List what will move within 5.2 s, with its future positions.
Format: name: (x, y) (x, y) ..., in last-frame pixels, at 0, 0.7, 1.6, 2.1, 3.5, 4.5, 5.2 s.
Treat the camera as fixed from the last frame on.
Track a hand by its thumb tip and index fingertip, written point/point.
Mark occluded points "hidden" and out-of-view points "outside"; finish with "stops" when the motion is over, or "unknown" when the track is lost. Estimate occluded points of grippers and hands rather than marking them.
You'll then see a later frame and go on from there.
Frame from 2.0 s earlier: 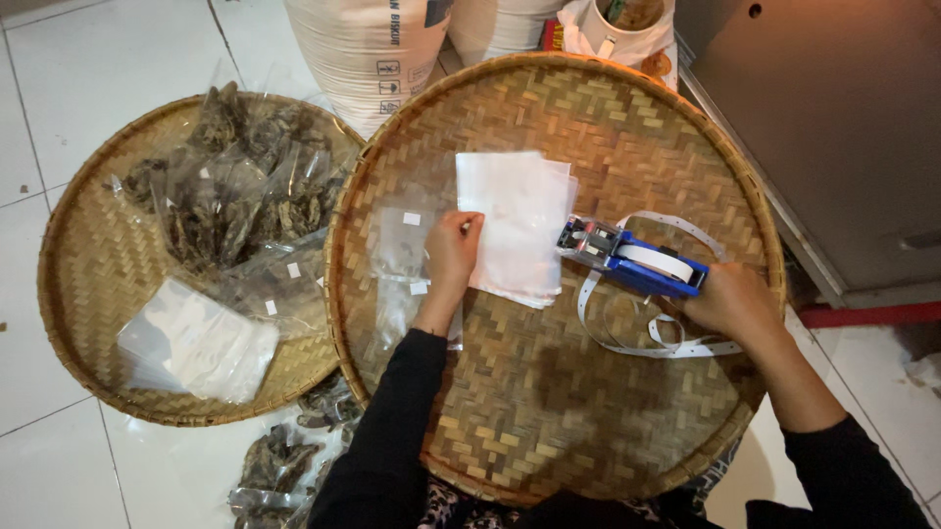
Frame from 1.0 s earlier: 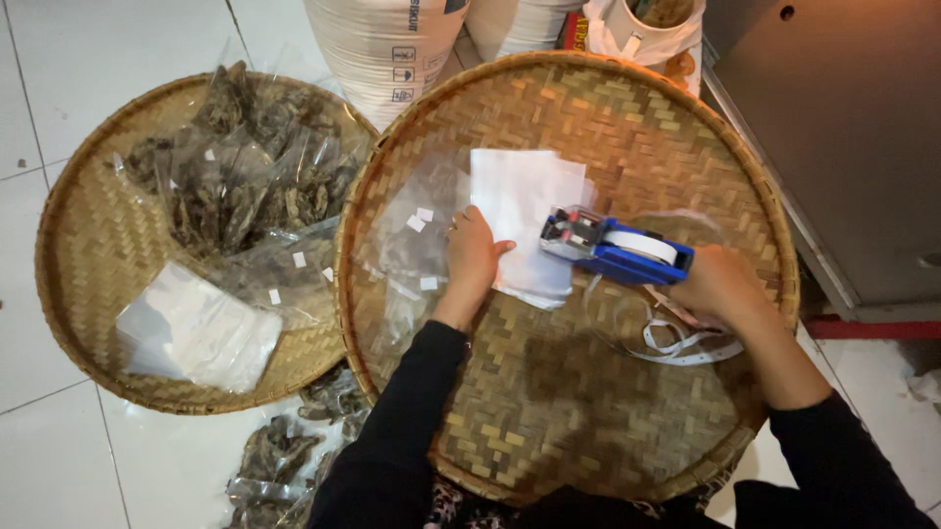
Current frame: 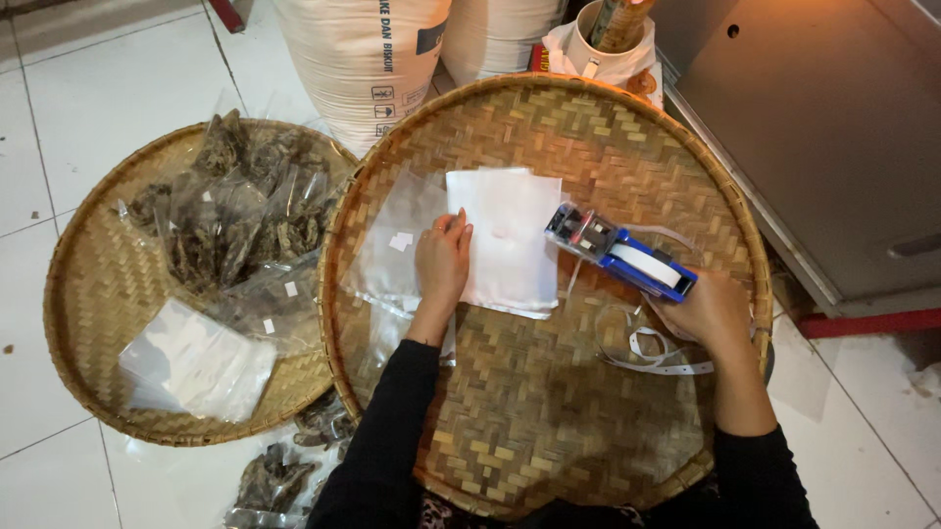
blue price label gun: (622, 256) (569, 241) (624, 248) (578, 234) (623, 264) (638, 243) (645, 271)
clear plastic bag: (510, 241) (406, 241) hidden hidden hidden hidden hidden
clear plastic bag: hidden (514, 241) (480, 239) (410, 247) hidden hidden hidden
clear plastic bag: hidden hidden hidden hidden (519, 248) (412, 237) (413, 252)
left hand: (470, 228)/(465, 215) (499, 254)/(460, 219) (444, 219)/(447, 217) (504, 256)/(464, 222) (512, 270)/(482, 245) (382, 223)/(346, 205) (518, 270)/(489, 242)
right hand: (643, 293)/(669, 285) (607, 273)/(619, 248) (647, 285)/(667, 267) (610, 266)/(626, 241) (656, 304)/(677, 275) (661, 288)/(676, 255) (687, 314)/(706, 296)

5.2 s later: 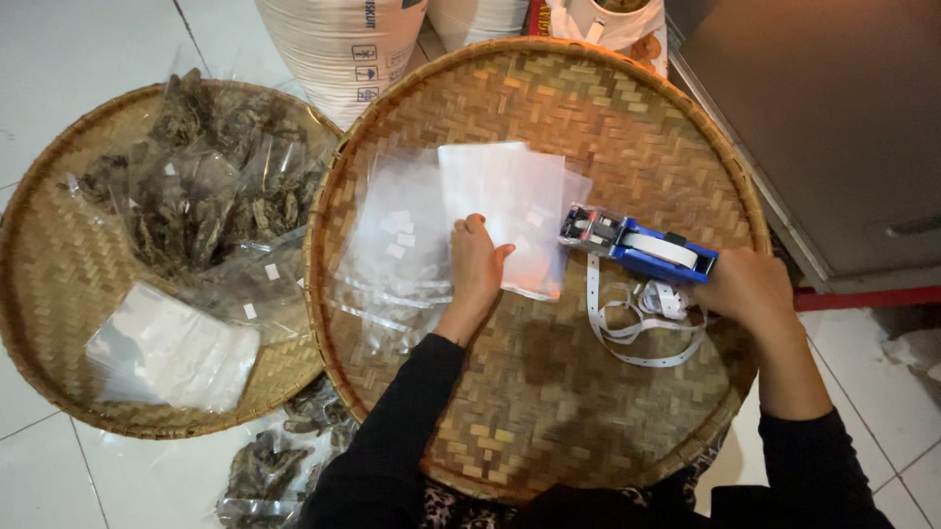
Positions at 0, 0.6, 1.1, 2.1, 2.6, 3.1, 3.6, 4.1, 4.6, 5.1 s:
blue price label gun: (638, 247) (619, 244) (625, 237) (600, 211) (630, 229) (626, 229) (624, 228) (614, 199) (610, 211) (606, 218)
clear plastic bag: (518, 222) (512, 217) (516, 211) (403, 215) hidden hidden hidden hidden hidden hidden
clear plastic bag: hidden hidden hidden (529, 210) (525, 212) (403, 214) (401, 218) hidden hidden hidden
clear plastic bag: hidden hidden hidden hidden hidden hidden (528, 213) (528, 211) (522, 210) (404, 215)
left hand: (509, 246)/(479, 218) (479, 223)/(467, 235) (473, 212)/(468, 229) (516, 237)/(481, 215) (497, 220)/(488, 229) (407, 198)/(376, 192) (515, 240)/(487, 235) (501, 223)/(494, 234) (483, 211)/(482, 211) (375, 201)/(337, 184)
right hand: (679, 290)/(698, 271) (670, 281)/(677, 258) (668, 270)/(680, 260) (646, 248)/(656, 222) (673, 262)/(689, 241) (671, 261)/(686, 244) (669, 261)/(671, 236) (644, 239)/(666, 215) (653, 243)/(664, 222) (650, 251)/(663, 228)

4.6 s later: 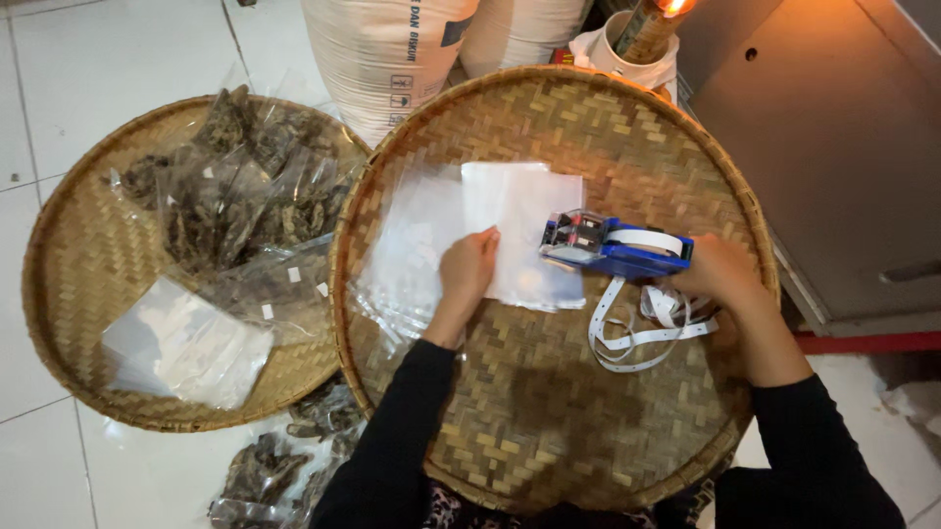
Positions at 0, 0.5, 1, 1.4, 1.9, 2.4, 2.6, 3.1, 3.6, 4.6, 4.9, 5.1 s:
blue price label gun: (617, 245) (614, 252) (625, 253) (589, 250) (615, 256) (612, 257) (612, 257) (622, 253) (595, 269) (628, 253) (598, 253) (626, 261)
clear plastic bag: (532, 240) (420, 234) (412, 238) hidden hidden hidden hidden hidden hidden hidden hidden hidden
clear plastic bag: hidden hidden (533, 241) (533, 248) (529, 247) (527, 245) (525, 244) (410, 232) (410, 232) hidden hidden hidden
clear plastic bag: hidden hidden hidden hidden hidden hidden hidden hidden (531, 252) (421, 233) (416, 247) hidden
left hand: (495, 236)/(494, 237) (394, 218)/(361, 199) (511, 266)/(476, 232) (503, 250)/(488, 253) (489, 232)/(487, 250) (485, 237)/(475, 251) (483, 231)/(480, 240) (487, 241)/(443, 204) (493, 265)/(468, 232) (451, 222)/(410, 196) (514, 278)/(490, 235) (505, 267)/(487, 246)
right hand: (658, 279)/(669, 260) (655, 286)/(668, 265) (652, 291)/(661, 256) (625, 284)/(646, 273) (656, 294)/(668, 271) (654, 296)/(661, 267) (654, 296)/(661, 268) (648, 294)/(658, 265) (632, 308)/(643, 279) (659, 292)/(674, 264) (640, 284)/(649, 260) (664, 296)/(677, 276)

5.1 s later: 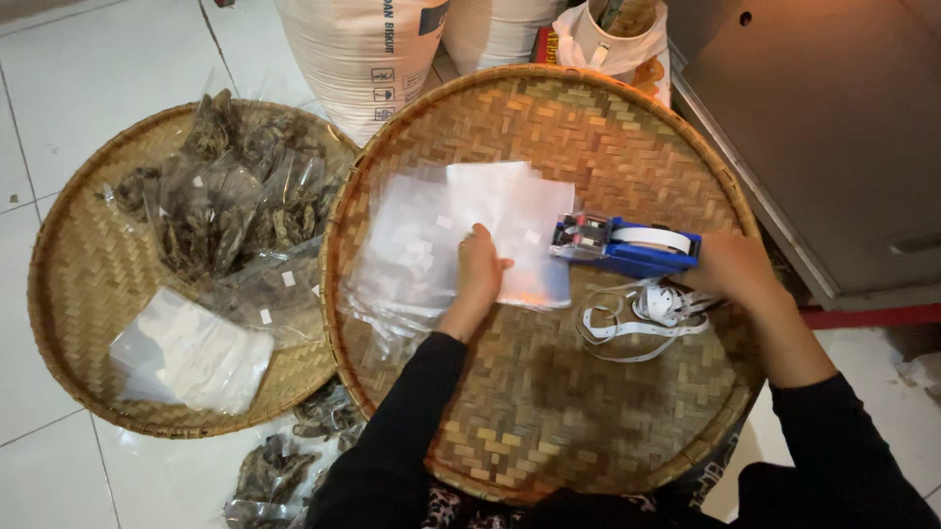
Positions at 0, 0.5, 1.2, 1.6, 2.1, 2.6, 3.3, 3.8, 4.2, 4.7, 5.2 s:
blue price label gun: (626, 244) (634, 244) (609, 244) (636, 259) (632, 244) (626, 252) (635, 270) (648, 262) (607, 246) (642, 257) (631, 251)
clear plastic bag: (531, 240) (519, 232) (411, 236) hidden hidden hidden hidden hidden hidden hidden hidden
clear plastic bag: hidden hidden (536, 243) (531, 244) (418, 219) (415, 229) hidden hidden hidden hidden hidden
clear plastic bag: hidden hidden hidden hidden hidden (540, 248) (529, 247) (491, 231) (412, 228) hidden hidden
clear plastic bag: hidden hidden hidden hidden hidden hidden hidden hidden (538, 247) (534, 253) (492, 238)
left hand: (505, 256)/(486, 235) (475, 219)/(477, 210) (523, 267)/(483, 227) (503, 246)/(487, 250) (425, 211)/(388, 188) (521, 275)/(490, 252) (511, 267)/(490, 268) (465, 232)/(462, 236) (511, 250)/(469, 214) (517, 279)/(487, 248) (456, 234)/(452, 246)
right hand: (666, 278)/(679, 256) (673, 281)/(685, 257) (653, 273)/(667, 256) (687, 294)/(702, 279) (662, 284)/(677, 261) (663, 288)/(675, 262) (686, 296)/(692, 279) (686, 296)/(694, 272) (645, 278)/(653, 252) (693, 290)/(704, 271) (667, 282)/(681, 262)

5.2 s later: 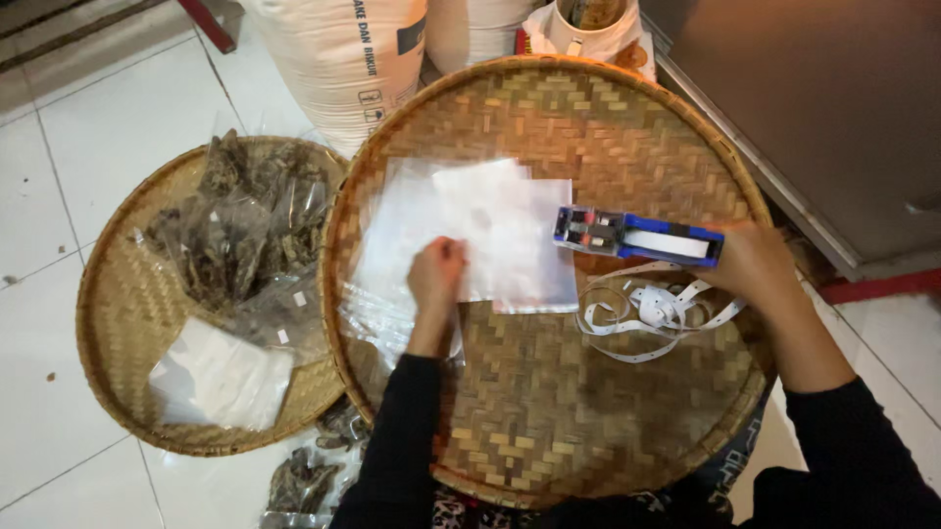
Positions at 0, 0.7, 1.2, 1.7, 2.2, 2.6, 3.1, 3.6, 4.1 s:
clear plastic bag: (497, 240) (417, 247) hidden hidden hidden hidden hidden hidden hidden
clear plastic bag: hidden (540, 248) (538, 242) (426, 231) (419, 239) hidden hidden hidden hidden
clear plastic bag: hidden hidden hidden hidden (548, 247) (547, 248) (547, 244) (538, 242) (468, 230)
left hand: (461, 239)/(459, 252) (533, 280)/(496, 245) (502, 249)/(497, 258) (384, 227)/(364, 225) (530, 278)/(503, 236) (538, 287)/(503, 262) (517, 263)/(502, 276) (494, 244)/(493, 236) (451, 230)/(450, 209)
right hand: (679, 265)/(692, 243) (677, 270)/(683, 244) (690, 268)/(692, 251) (677, 267)/(700, 240) (680, 263)/(679, 239) (699, 270)/(698, 250) (691, 272)/(699, 254) (700, 274)/(705, 255) (664, 263)/(675, 233)

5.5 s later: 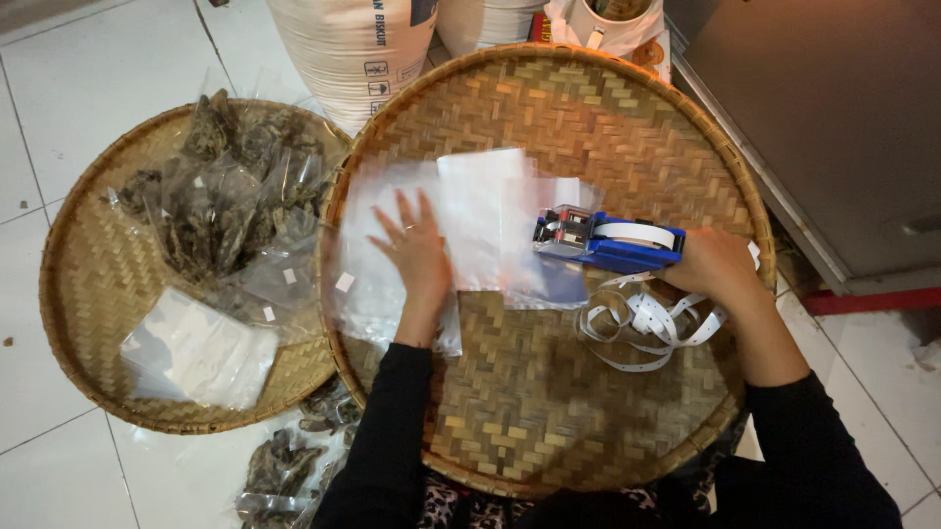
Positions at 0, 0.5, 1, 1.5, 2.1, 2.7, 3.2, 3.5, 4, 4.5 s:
blue price label gun: (609, 241) (609, 242) (618, 247) (636, 260) (654, 240) (612, 239) (605, 241) (602, 243) (637, 255) (651, 245)
clear plastic bag: (544, 241) (544, 241) (544, 241) (540, 239) (414, 232) (406, 233) hidden hidden hidden hidden
clear plastic bag: hidden hidden hidden hidden hidden (547, 243) (547, 243) (544, 245) (547, 243) (479, 217)
left hand: (446, 237)/(423, 196) (480, 263)/(466, 250) (535, 278)/(501, 251) (513, 248)/(502, 265) (396, 214)/(366, 192) (534, 260)/(504, 220) (529, 258)/(500, 235) (532, 256)/(503, 240) (533, 252)/(506, 236) (444, 215)/(440, 218)
right hand: (651, 269)/(666, 254) (651, 272)/(665, 255) (668, 277)/(677, 254) (684, 291)/(694, 274) (681, 281)/(706, 263) (657, 272)/(674, 260) (649, 281)/(666, 266) (647, 285)/(662, 270) (688, 301)/(701, 277) (688, 287)/(700, 264)

